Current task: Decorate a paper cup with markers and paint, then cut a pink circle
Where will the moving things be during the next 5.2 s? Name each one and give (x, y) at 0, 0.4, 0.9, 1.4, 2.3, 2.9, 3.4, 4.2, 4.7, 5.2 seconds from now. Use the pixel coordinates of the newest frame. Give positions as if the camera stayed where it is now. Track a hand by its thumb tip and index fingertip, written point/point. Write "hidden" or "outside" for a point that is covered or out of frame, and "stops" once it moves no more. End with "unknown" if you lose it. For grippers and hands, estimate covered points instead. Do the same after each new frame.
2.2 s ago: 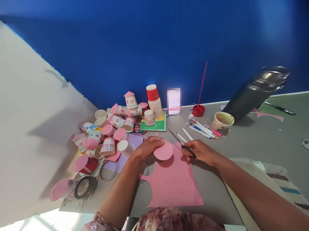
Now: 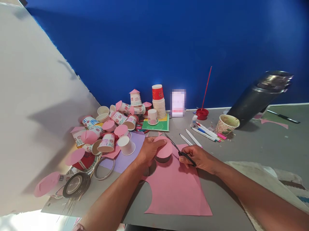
pink paper circle: (164, 148) (164, 148) (164, 148) (164, 148) (164, 148) (165, 149) (168, 146) (164, 140) (176, 150) (176, 152)
black-handled scissors: (180, 152) (180, 153) (180, 152) (180, 153) (180, 153) (181, 149) (185, 144) (185, 143) (187, 157) (187, 158)
left hand: (169, 140)/(162, 146) (169, 141)/(162, 146) (169, 141)/(163, 146) (169, 141)/(162, 146) (168, 142)/(165, 145) (169, 139)/(163, 144) (153, 128)/(172, 138) (160, 136)/(164, 133) (173, 143)/(176, 143) (175, 144)/(176, 146)
right hand: (176, 159)/(187, 165) (176, 160)/(187, 164) (175, 161)/(189, 163) (175, 160)/(187, 165) (176, 161)/(187, 165) (177, 156)/(186, 161) (177, 149)/(186, 155) (180, 147)/(190, 153) (182, 156)/(187, 158) (180, 156)/(183, 157)

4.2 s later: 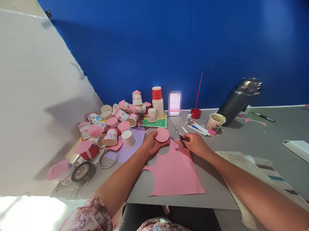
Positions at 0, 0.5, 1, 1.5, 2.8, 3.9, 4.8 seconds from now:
pink paper circle: (162, 135) (173, 142) (173, 143) (167, 140) (174, 140) (174, 142) (176, 141)
black-handled scissors: (180, 136) (182, 148) (182, 148) (178, 146) (180, 148) stops
left hand: (158, 131)/(162, 129) (170, 136)/(173, 136) (172, 136)/(173, 138) (166, 132)/(167, 137) (179, 139)/(181, 140) (178, 140)/(179, 146) (178, 141)/(177, 146)
right hand: (176, 140)/(185, 145) (178, 147)/(182, 149) (176, 147)/(179, 149) (179, 147)/(181, 151) (176, 139)/(180, 143) (175, 142)/(179, 142) (177, 145)/(182, 149)

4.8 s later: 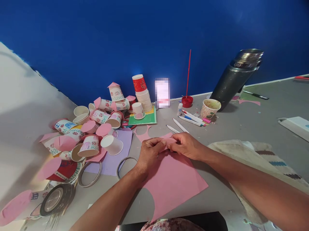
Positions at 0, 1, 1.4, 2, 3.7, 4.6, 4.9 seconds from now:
pink paper circle: (168, 142) (169, 145) (169, 145) (164, 141) (147, 128) stops
left hand: (169, 142)/(168, 148) (170, 152)/(167, 146) (168, 152)/(166, 146) (167, 147)/(162, 142) (143, 132)/(143, 127) (146, 129)/(148, 131) (148, 130)/(148, 134)
right hand: (168, 146)/(175, 149) (174, 149)/(168, 148) (173, 150)/(168, 148) (172, 141)/(171, 141) unknown

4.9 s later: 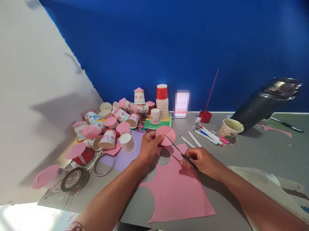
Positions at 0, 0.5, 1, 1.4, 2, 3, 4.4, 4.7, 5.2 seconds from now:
pink paper circle: (166, 135) (165, 135) (159, 131) (166, 134) (182, 150) (182, 154) (180, 155) (181, 157) (182, 158)
black-handled scissors: (183, 155) (183, 156) (184, 154) (181, 158) (192, 166) stops
left hand: (166, 135)/(165, 139) (166, 136)/(163, 141) (161, 132)/(156, 138) (168, 137)/(164, 137) (178, 153)/(177, 150) (187, 157)/(185, 159) (184, 150)/(180, 153) (186, 150)/(181, 155) (187, 151)/(181, 155)
right hand: (179, 162)/(192, 165) (179, 162)/(191, 167) (182, 160)/(190, 162) (184, 165)/(186, 162) (189, 143)/(191, 149) (186, 148)/(187, 150) (184, 151)/(193, 160) (184, 152)/(190, 160) (184, 152)/(188, 157)

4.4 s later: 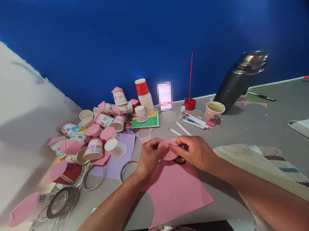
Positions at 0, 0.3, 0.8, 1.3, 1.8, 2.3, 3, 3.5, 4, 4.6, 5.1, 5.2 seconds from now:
pink paper circle: (168, 150) (169, 152) (170, 153) (169, 154) (168, 151) (169, 152) (169, 152) (170, 154) (169, 153) (171, 159) (165, 149) (165, 150)
left hand: (170, 145)/(168, 149) (172, 145)/(169, 150) (173, 146)/(169, 150) (174, 145)/(169, 153) (172, 145)/(168, 150) (172, 146)/(167, 152) (173, 147)/(169, 152) (173, 148)/(170, 151) (174, 148)/(168, 148) (176, 152)/(170, 153) (167, 143)/(161, 147) (166, 144)/(161, 148)
right hand: (171, 145)/(181, 152) (171, 146)/(179, 153) (171, 147)/(176, 150) (171, 150)/(171, 145) (173, 145)/(180, 152) (172, 146)/(176, 149) (174, 144)/(179, 152) (174, 145)/(176, 151) (173, 146)/(174, 150) (168, 148)/(175, 153) (185, 126)/(188, 132) (190, 122)/(192, 128)

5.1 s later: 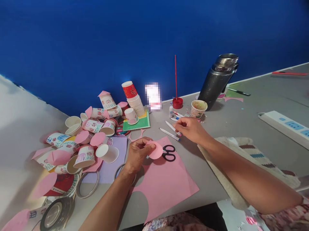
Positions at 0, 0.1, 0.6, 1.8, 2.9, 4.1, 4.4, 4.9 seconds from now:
pink paper circle: (155, 150) (156, 151) (154, 153) (142, 150) (135, 145) (136, 141) (137, 142) (139, 143)
small white glue bottle: (171, 112) (171, 112) (171, 112) (175, 95) (146, 132) (150, 124) (146, 134) (148, 130)
left hand: (156, 145)/(152, 149) (156, 146)/(152, 149) (156, 146)/(152, 151) (143, 147)/(143, 149) (136, 141)/(136, 144) (138, 137)/(139, 143) (139, 137)/(141, 140) (141, 138)/(142, 142)
right hand: (173, 127)/(176, 132) (177, 122)/(179, 127) (176, 118)/(176, 115) (170, 90)/(167, 98) (144, 131)/(144, 131) (147, 126)/(147, 124) (145, 134)/(145, 135) (146, 130)/(146, 131)

